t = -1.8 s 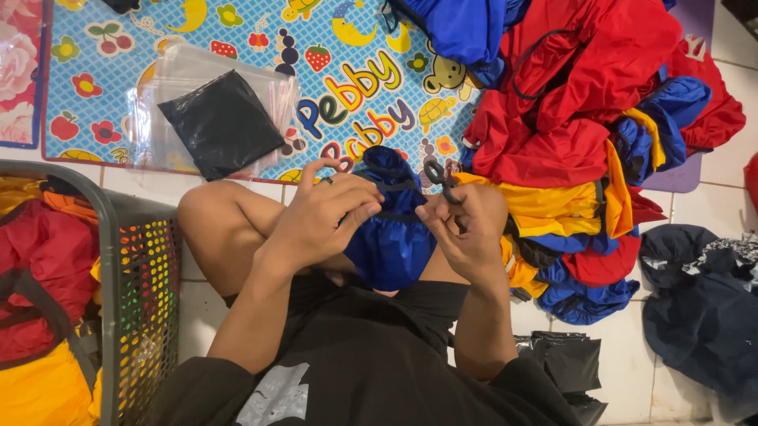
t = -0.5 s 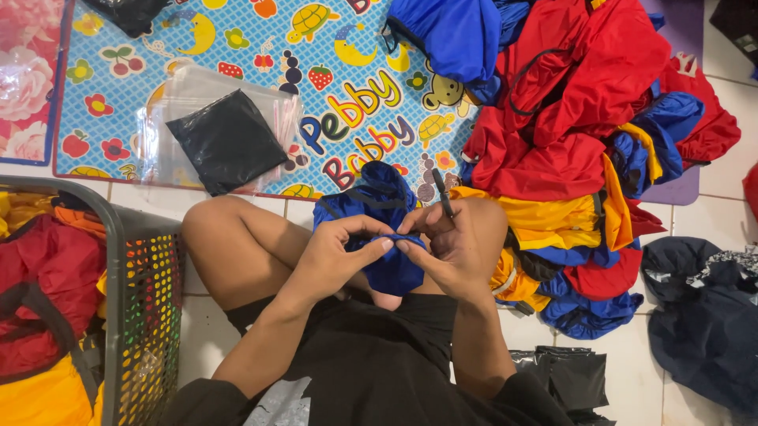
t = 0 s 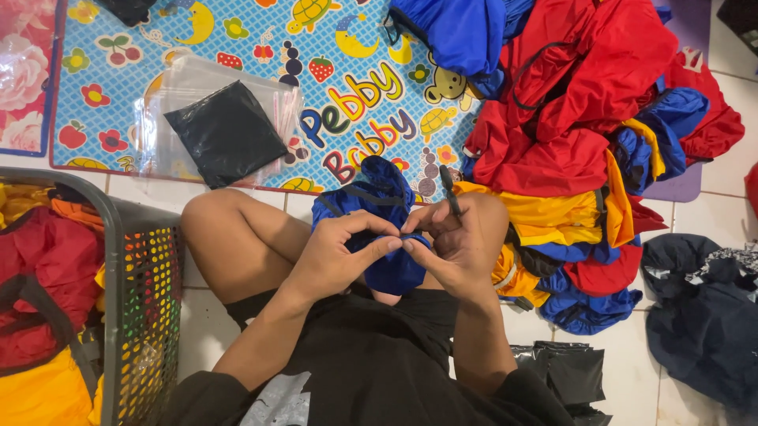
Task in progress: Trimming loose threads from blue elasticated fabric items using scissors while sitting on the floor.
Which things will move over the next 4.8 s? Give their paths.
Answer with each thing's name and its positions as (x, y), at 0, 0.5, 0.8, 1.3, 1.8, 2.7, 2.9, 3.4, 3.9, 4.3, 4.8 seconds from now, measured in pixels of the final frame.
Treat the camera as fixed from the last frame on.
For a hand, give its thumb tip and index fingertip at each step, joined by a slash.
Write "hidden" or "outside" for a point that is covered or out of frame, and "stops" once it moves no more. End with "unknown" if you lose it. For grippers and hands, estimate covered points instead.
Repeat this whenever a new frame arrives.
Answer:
blue elasticated fabric cover: (381, 213) (380, 222) (379, 246) (384, 242) (353, 220) (345, 222) (344, 220) (343, 218) (342, 215) (363, 237) (370, 230)
black-handled scissors: (450, 193) (438, 189) (406, 202) (418, 202) (458, 225) (413, 254) (413, 253) (413, 251) (417, 250) (462, 201) (458, 176)
left hand: (394, 246)/(398, 235) (391, 239)/(393, 229) (397, 237)/(395, 233) (384, 234)/(388, 231) (374, 236)/(377, 227) (377, 239)/(383, 233) (377, 239)/(381, 232) (376, 233)/(380, 225) (374, 233)/(379, 225) (372, 235)/(381, 226) (366, 226)/(376, 208)
right hand: (404, 245)/(433, 219) (402, 234)/(429, 209) (395, 229)/(407, 210) (430, 206)/(404, 202) (425, 240)/(422, 228) (409, 275)/(438, 273) (408, 276)/(437, 274) (416, 270)/(441, 265) (420, 263)/(443, 264) (457, 212)/(425, 210) (487, 191)/(445, 180)

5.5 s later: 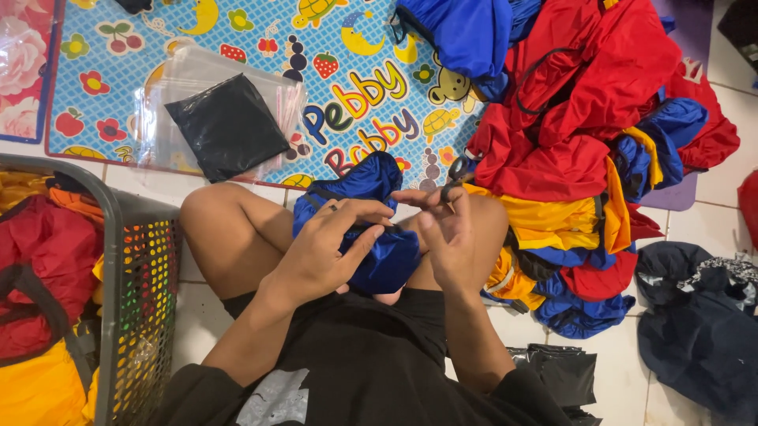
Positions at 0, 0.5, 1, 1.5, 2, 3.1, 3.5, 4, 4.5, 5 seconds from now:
blue elasticated fabric cover: (373, 231) (376, 235) (399, 237) (399, 228) (380, 239) (371, 239) (383, 237) (385, 236) (378, 245) (386, 249)
black-handled scissors: (459, 178) (417, 197) (490, 185) (438, 192) (443, 189) (408, 197) (454, 189) (438, 194) (408, 202) (443, 196)
left hand: (381, 228)/(389, 210) (377, 239)/(381, 215) (358, 211)/(352, 206) (394, 216)/(393, 213) (364, 204)/(348, 220) (374, 210)/(355, 221) (350, 200)/(333, 218) (362, 201)/(346, 216) (378, 218)/(358, 227) (359, 205)/(339, 217)
right hand: (413, 219)/(431, 202) (405, 221)/(413, 219) (454, 205)/(482, 218) (415, 213)/(435, 223) (419, 215)/(440, 219) (391, 231)/(396, 216) (427, 223)/(444, 218) (418, 232)/(434, 227) (395, 232)/(404, 225) (417, 227)/(431, 219)

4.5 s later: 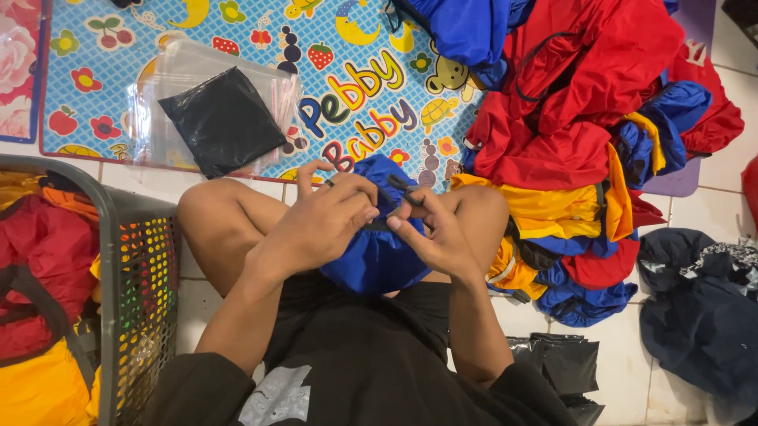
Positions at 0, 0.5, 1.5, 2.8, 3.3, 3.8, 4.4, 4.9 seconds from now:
blue elasticated fabric cover: (377, 237) (385, 241) (397, 244) (394, 235) (391, 240) (363, 215) (375, 215) (375, 213)
black-handled scissors: (406, 193) (442, 186) (450, 191) (448, 187) (433, 188) (452, 186) (466, 180) (470, 181)
left hand: (377, 209)/(356, 219) (357, 197)/(336, 209) (393, 228)/(393, 240) (397, 235)/(399, 231) (395, 229)/(396, 217) (396, 223)/(393, 216) (393, 220)/(391, 210) (395, 216)/(389, 208)
right hand: (394, 223)/(402, 216) (416, 218)/(431, 210) (427, 222)/(442, 224) (411, 236)/(418, 222) (405, 235)/(410, 215) (405, 223)/(418, 215) (421, 212)/(431, 211) (427, 211)/(437, 211)

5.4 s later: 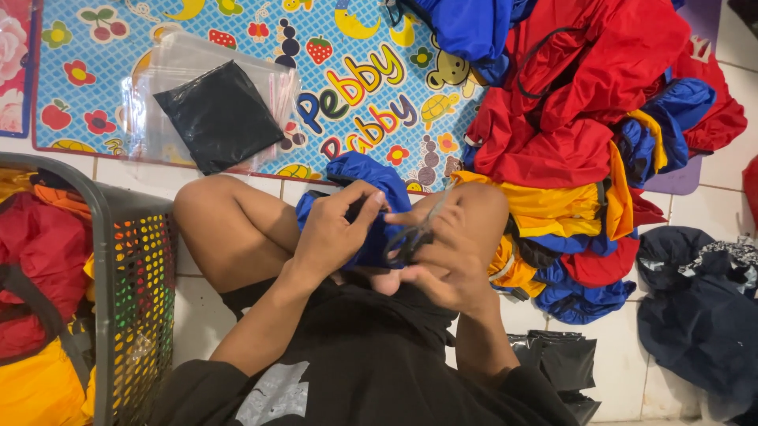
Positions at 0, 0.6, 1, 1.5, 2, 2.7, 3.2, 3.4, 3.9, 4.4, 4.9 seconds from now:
blue elasticated fabric cover: (365, 211) (374, 216) (370, 216) (368, 217) (371, 222) (364, 222) (374, 234) (365, 205) (349, 187) (371, 238) (377, 244)
black-handled scissors: (415, 237) (445, 225) (430, 237) (426, 236) (451, 204) (382, 213) (436, 170) (440, 170) (438, 168) (423, 178) (436, 180)
left hand: (383, 195)/(385, 210) (375, 194)/(376, 197) (378, 196)/(381, 200) (380, 198)/(382, 199) (368, 194)/(372, 201) (359, 198)/(361, 225) (197, 310)/(198, 323) (211, 325)/(218, 331) (276, 226)/(279, 231) (382, 204)/(389, 193) (359, 199)/(351, 210)
right hand: (396, 266)/(395, 257) (436, 246)/(453, 243) (444, 257)/(467, 249) (441, 254)/(455, 246) (445, 212)/(436, 206) (383, 242)/(398, 229) (407, 233)/(432, 207) (423, 225)/(437, 204) (417, 209)/(432, 193) (408, 229)/(415, 206) (424, 223)/(426, 203)

